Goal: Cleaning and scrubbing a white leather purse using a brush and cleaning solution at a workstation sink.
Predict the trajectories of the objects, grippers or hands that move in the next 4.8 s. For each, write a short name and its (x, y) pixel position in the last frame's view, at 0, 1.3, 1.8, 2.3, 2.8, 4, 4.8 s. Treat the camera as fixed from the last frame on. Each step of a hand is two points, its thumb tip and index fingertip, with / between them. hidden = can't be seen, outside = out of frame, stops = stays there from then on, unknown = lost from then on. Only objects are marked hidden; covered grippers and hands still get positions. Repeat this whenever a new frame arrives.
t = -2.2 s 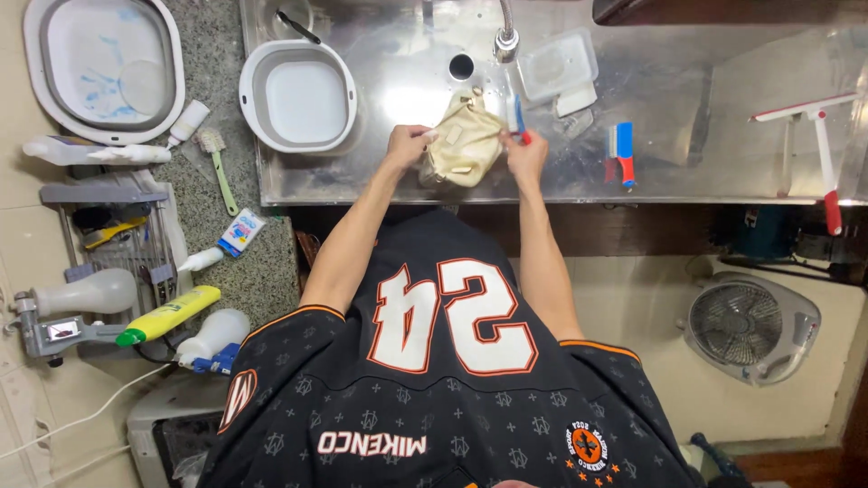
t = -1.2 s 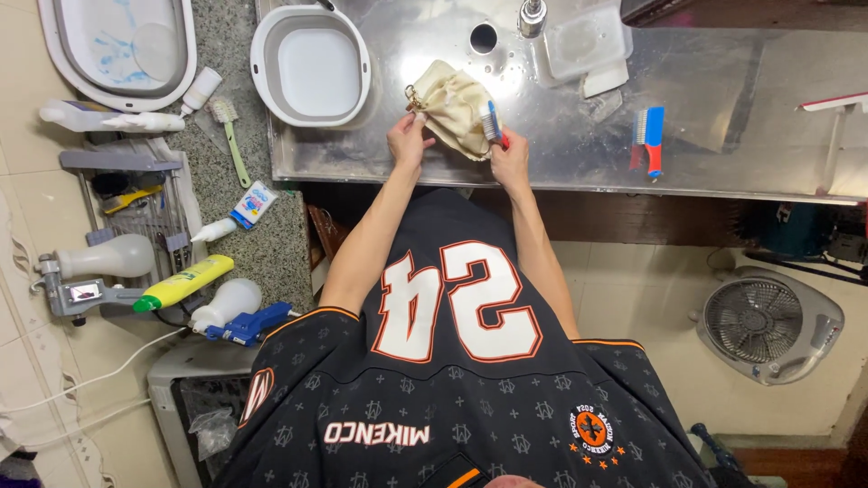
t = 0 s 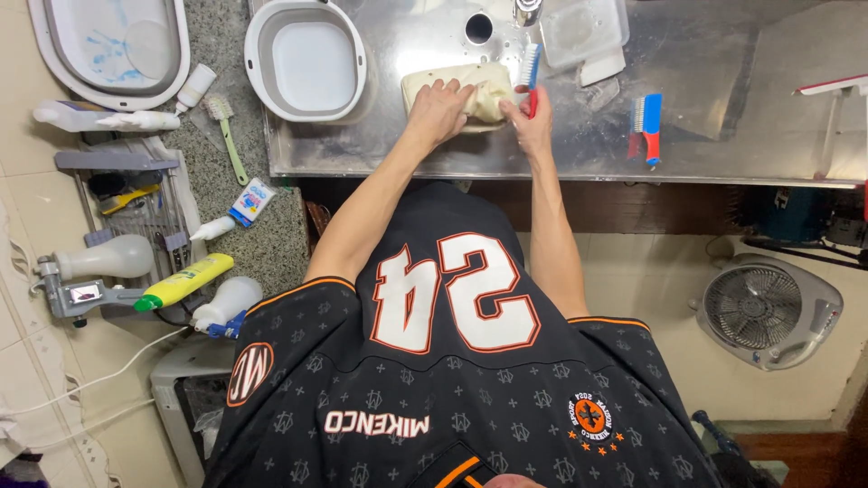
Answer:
cream white leather purse: (464, 95) (476, 95) (471, 96) (473, 95) (472, 91) (443, 106) (460, 101)
blue and red scrub brush: (532, 77) (495, 120) (510, 104) (507, 108) (485, 130) (592, 17) (484, 112)
left hand: (461, 116)/(473, 82) (463, 109)/(467, 101) (465, 109)/(467, 102) (465, 110)/(466, 104) (460, 111)/(463, 105) (444, 123)/(426, 106) (452, 122)/(453, 105)
right hand: (497, 104)/(511, 96) (493, 136)/(498, 118) (504, 115)/(510, 98) (515, 114)/(525, 99) (503, 127)/(512, 114) (586, 26)/(602, 22) (488, 117)/(491, 99)

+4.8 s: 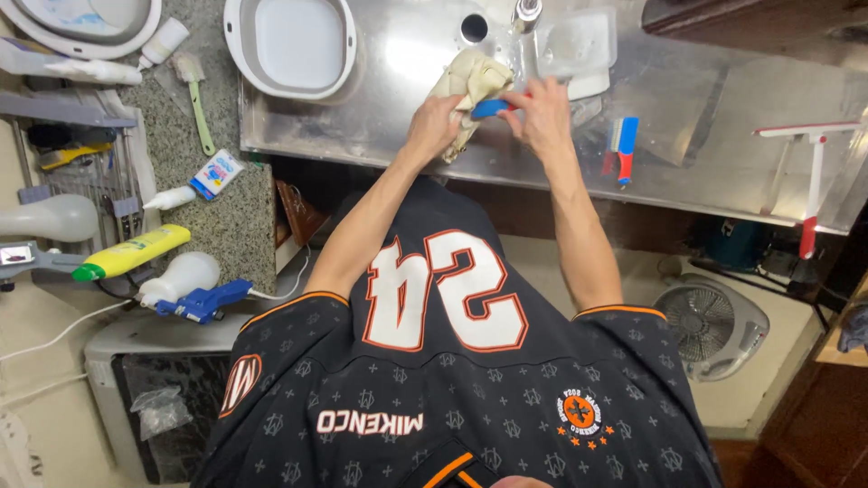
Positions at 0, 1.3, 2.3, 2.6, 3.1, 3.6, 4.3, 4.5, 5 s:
cream white leather purse: (469, 92) (470, 96) (459, 96) (460, 89) (457, 92) (452, 92) (443, 94) (440, 92) (434, 90)
blue and red scrub brush: (494, 107) (489, 131) (493, 115) (493, 112) (492, 115) (498, 113) (486, 114) (459, 133) (456, 135)
left hand: (459, 113)/(462, 96) (458, 111)/(460, 96) (456, 113)/(458, 98) (456, 109)/(458, 96) (455, 109)/(456, 96) (450, 107)/(451, 96) (442, 106)/(444, 95) (438, 103)/(438, 95) (434, 100)/(433, 90)
right hand: (497, 113)/(503, 95) (497, 147)/(484, 121) (481, 128)/(500, 116) (485, 125)/(501, 116) (480, 128)/(498, 121) (484, 125)/(499, 120) (481, 123)/(497, 113) (471, 128)/(485, 115) (466, 135)/(483, 125)

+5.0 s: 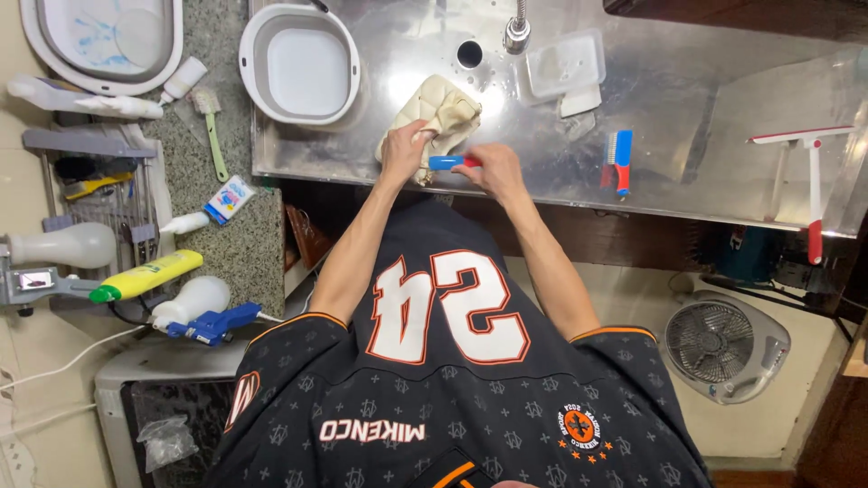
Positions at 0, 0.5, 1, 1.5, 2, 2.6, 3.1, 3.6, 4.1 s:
cream white leather purse: (431, 121) (464, 114) (470, 119) (477, 129) (474, 132) (477, 141) stops
blue and red scrub brush: (453, 161) (533, 131) (521, 144) (532, 140) (530, 137) (523, 138) (537, 136) (546, 141) (560, 154)
left hand: (431, 129)/(430, 121) (440, 140)/(437, 124) (457, 161)/(451, 136) (457, 150)/(451, 135) (452, 153)/(443, 142) (468, 128)/(462, 100) (462, 133)/(461, 127) (451, 138)/(442, 138) (462, 161)/(451, 144)
right hand: (462, 161)/(478, 151) (522, 154)/(510, 157) (492, 165)/(489, 159) (492, 166)/(495, 169) (499, 158)/(502, 147) (499, 155)/(503, 150) (515, 154)/(517, 159) (516, 157)/(521, 164) (523, 164)/(527, 155)

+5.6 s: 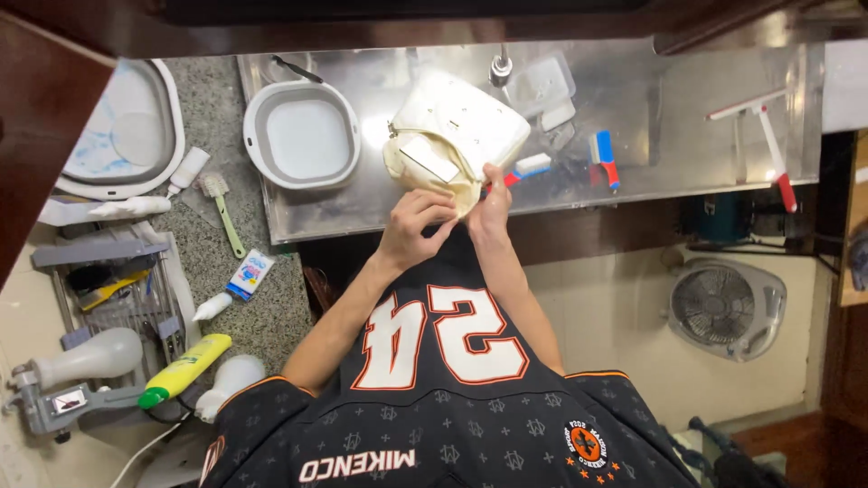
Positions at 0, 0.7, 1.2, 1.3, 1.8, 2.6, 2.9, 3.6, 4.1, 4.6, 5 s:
cream white leather purse: (453, 144) (462, 131) (432, 148) (424, 148) (401, 143) (404, 151) (397, 159) (403, 166) (411, 169) (402, 178) (394, 181)
blue and red scrub brush: (526, 169) (542, 167) (510, 151) (509, 155) (455, 172) (447, 167) (450, 173) (463, 165) (433, 169) (449, 161) (451, 166)
left hand: (451, 216)/(449, 209) (445, 200)/(441, 177) (407, 168)/(417, 152) (401, 165)/(412, 148) (383, 166)/(396, 150) (393, 176)/(410, 157) (382, 176)/(399, 156) (393, 184)/(411, 163) (403, 189)/(421, 174) (389, 188)/(409, 169) (383, 190)/(404, 172)
right hand: (487, 160)/(481, 161) (507, 163)/(499, 150) (493, 165)/(480, 163) (498, 165)/(493, 178) (460, 177)/(466, 166) (450, 174)/(457, 160) (454, 181)/(461, 168) (464, 172)/(470, 158) (445, 174)/(448, 160) (450, 168)/(455, 154) (457, 172)/(463, 159)

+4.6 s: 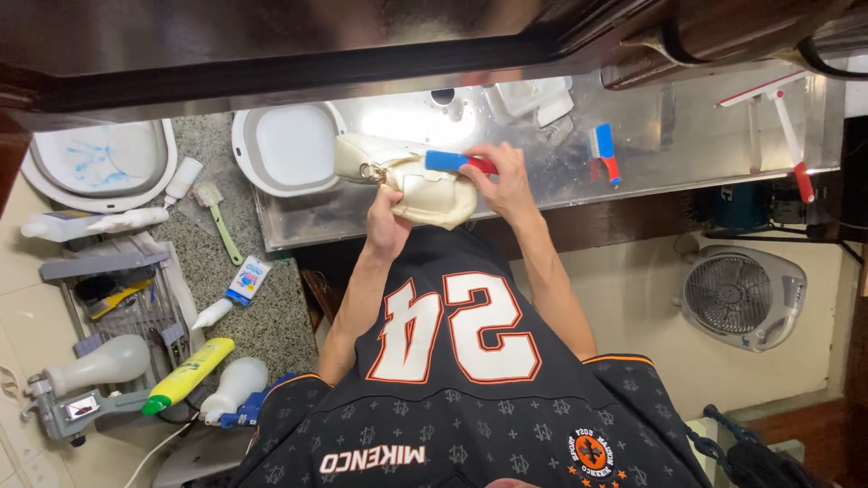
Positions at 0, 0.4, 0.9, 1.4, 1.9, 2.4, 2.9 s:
cream white leather purse: (411, 180) (403, 183) (425, 176) (435, 176) (437, 177) (437, 193) (444, 194)
blue and red scrub brush: (458, 163) (461, 167) (454, 175) (468, 151) (468, 149) (448, 159) (445, 148)
left hand: (398, 191)/(417, 170) (392, 194)/(413, 174) (441, 190)/(444, 186) (450, 188)/(442, 185) (429, 183)/(402, 180) (414, 175)/(412, 158) (420, 165)/(414, 155)
right hand: (460, 170)/(465, 154) (467, 173)/(474, 160) (463, 184)/(455, 171) (463, 167)/(463, 167) (467, 164)/(468, 163) (463, 171)/(463, 164) (458, 161)/(461, 154)

